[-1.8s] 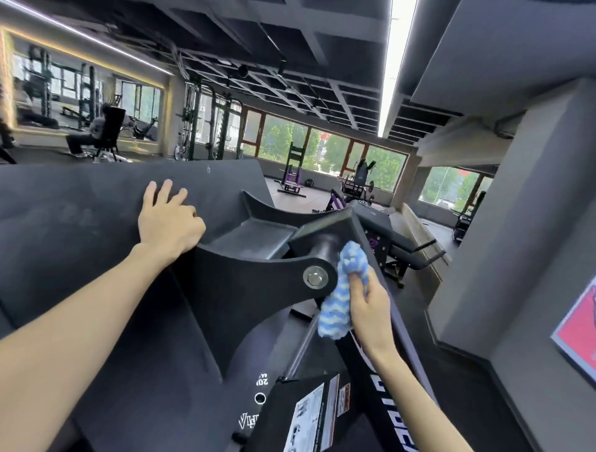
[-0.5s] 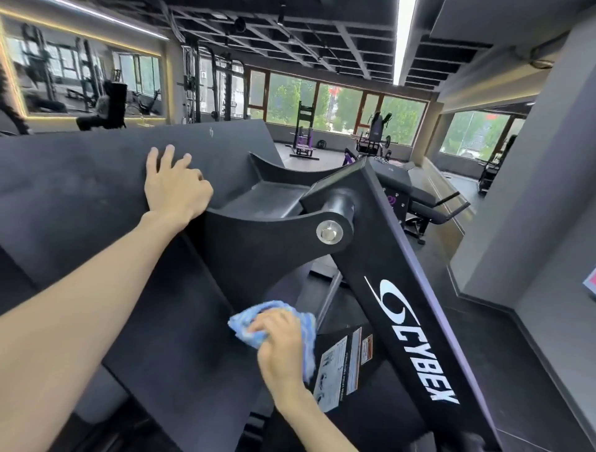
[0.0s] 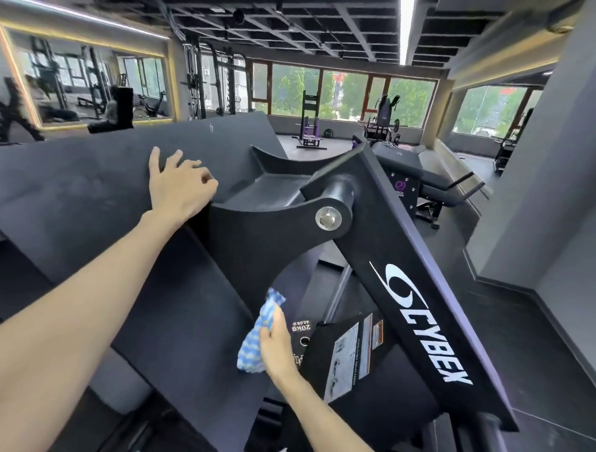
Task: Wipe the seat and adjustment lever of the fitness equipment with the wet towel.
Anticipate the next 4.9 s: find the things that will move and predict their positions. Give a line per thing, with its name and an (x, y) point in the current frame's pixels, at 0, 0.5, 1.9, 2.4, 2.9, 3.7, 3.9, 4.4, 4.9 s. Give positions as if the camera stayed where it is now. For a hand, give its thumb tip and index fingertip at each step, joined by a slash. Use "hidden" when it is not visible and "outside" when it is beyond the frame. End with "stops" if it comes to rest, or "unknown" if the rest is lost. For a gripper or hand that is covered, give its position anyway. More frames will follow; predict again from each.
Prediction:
blue and white striped towel: (259, 336) (277, 296) (272, 267) (279, 244) (282, 273) (275, 300) (281, 292) (280, 331) (241, 414)
left hand: (209, 178)/(210, 184) (215, 188)/(219, 209) (233, 262)/(209, 237) (235, 260)/(207, 239) (233, 263)/(205, 239) (233, 275)/(212, 244) (232, 314)/(226, 283) (234, 313)/(225, 281) (227, 359)/(233, 324)
right hand: (263, 328)/(254, 298) (281, 297)/(277, 269) (270, 280)/(263, 255) (274, 253)/(276, 238) (282, 276)/(278, 262) (277, 308)/(270, 292) (276, 315)/(270, 290) (278, 361)/(273, 323) (223, 439)/(215, 404)

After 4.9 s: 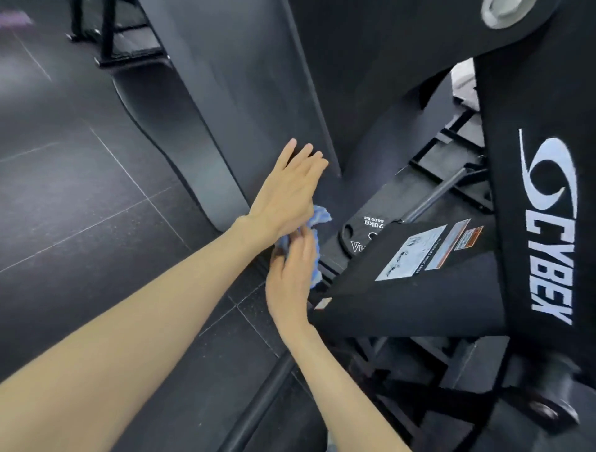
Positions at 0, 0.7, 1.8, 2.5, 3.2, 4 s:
blue and white striped towel: (304, 240) (464, 281) (486, 289) (435, 302) (440, 314) (386, 325)
left hand: (303, 186)/(316, 160) (314, 236)/(315, 205) (416, 272)/(419, 267) (414, 279)/(407, 280) (412, 283)/(406, 280) (382, 288)/(389, 284)
right hand: (284, 251)/(283, 224) (456, 299)/(443, 267) (472, 299)/(470, 266) (417, 300)/(424, 287) (425, 310)/(437, 299) (376, 320)/(372, 311)

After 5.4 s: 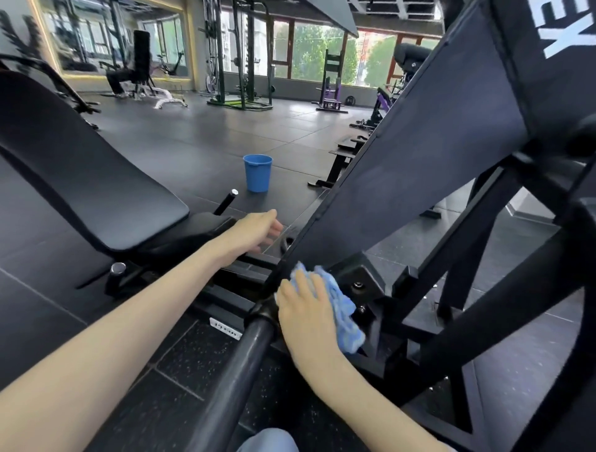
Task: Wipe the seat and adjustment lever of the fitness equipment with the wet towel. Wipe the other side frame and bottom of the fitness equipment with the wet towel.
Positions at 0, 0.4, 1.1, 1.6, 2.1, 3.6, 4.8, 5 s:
blue and white striped towel: (331, 303) (360, 277) (369, 227) (361, 249) (366, 254) (344, 286) (398, 228) (380, 234)
left hand: (274, 210)/(285, 230) (301, 236)/(306, 241) (315, 219)/(315, 220) (324, 248)/(330, 261) (328, 251)/(330, 269) (330, 252)/(336, 269) (344, 244)/(335, 262) (345, 245)/(336, 262)
right hand: (282, 306)/(275, 295) (338, 291)/(310, 280) (348, 238)/(338, 214) (334, 267)/(330, 239) (352, 266)/(340, 248) (322, 296)/(308, 289) (396, 241)/(383, 217) (383, 246)/(359, 229)

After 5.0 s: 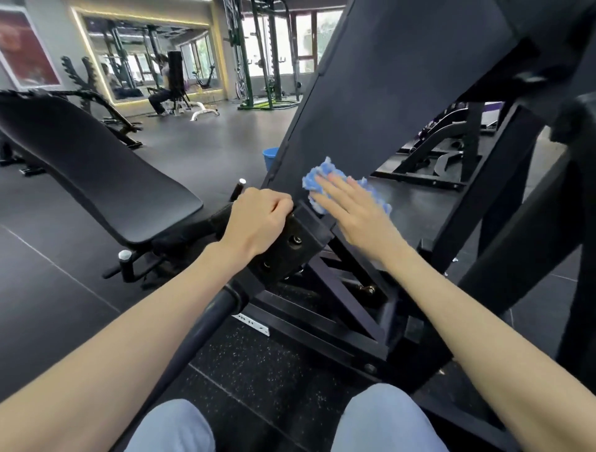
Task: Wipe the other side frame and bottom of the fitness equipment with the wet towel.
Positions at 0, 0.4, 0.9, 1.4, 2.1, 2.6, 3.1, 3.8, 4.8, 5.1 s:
blue and white striped towel: (343, 189) (340, 139) (373, 87) (429, 54) (527, 80) outside outside outside outside outside
left hand: (284, 197)/(271, 215) (282, 199)/(271, 218) (317, 74)/(316, 55) (349, 48)/(333, 35) (348, 50)/(331, 34) (349, 44)/(331, 21) (433, 185)/(429, 194) (449, 324)/(458, 296) (492, 315)/(479, 282) (491, 317)/(478, 284)
right hand: (349, 203)/(317, 185) (312, 155)/(306, 126) (356, 103)/(344, 71) (411, 60)/(402, 27) (511, 66)/(517, 44) (504, 166)/(509, 163) outside/(588, 204) outside/(592, 378) outside outside

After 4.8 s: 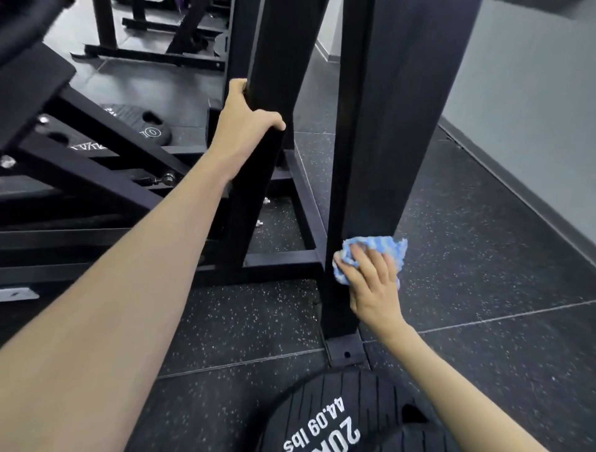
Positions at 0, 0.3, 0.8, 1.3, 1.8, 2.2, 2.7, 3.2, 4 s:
blue and white striped towel: (371, 258) (347, 307) (297, 159) (279, 97) (264, 111) (247, 195) (229, 205) (203, 241) (227, 271)
left hand: (283, 123)/(263, 91) (282, 126)/(263, 94) (256, 92)/(269, 95) (219, 69)/(258, 97) (210, 64)/(260, 95) (139, 118)/(185, 130) (116, 172)/(143, 179) (139, 217)/(158, 212) (195, 221)/(210, 211)
right hand: (360, 268)/(342, 247) (338, 325)/(319, 308) (292, 156)/(293, 123) (260, 109)/(249, 66) (243, 127)/(230, 78) (232, 203)/(211, 175) (188, 210)/(194, 193) (191, 258)/(171, 246) (222, 269)/(215, 247)

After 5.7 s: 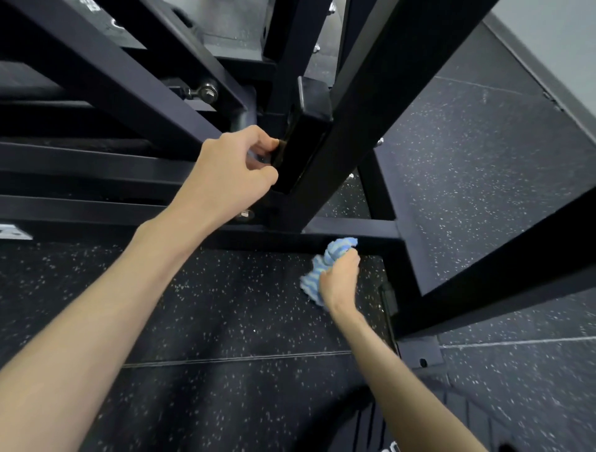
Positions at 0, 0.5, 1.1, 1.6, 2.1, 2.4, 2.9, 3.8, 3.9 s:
blue and white striped towel: (328, 268) (405, 281) (319, 240) (259, 246) (147, 224) (137, 222) (123, 213) (214, 232) (233, 232)
left hand: (270, 166)/(281, 144) (264, 172)/(283, 144) (250, 250)/(276, 255) (243, 234)/(244, 239) (151, 230)/(111, 219) (173, 214)/(156, 199) (160, 219)/(145, 203) (215, 242)/(218, 219) (231, 239)/(241, 213)
right hand: (333, 267)/(334, 258) (375, 296)/(390, 271) (317, 245)/(314, 246) (297, 251)/(282, 251) (296, 248)/(286, 237) (303, 258)/(293, 243) (300, 261)/(289, 243) (289, 255)/(281, 235) (298, 254)/(291, 233)

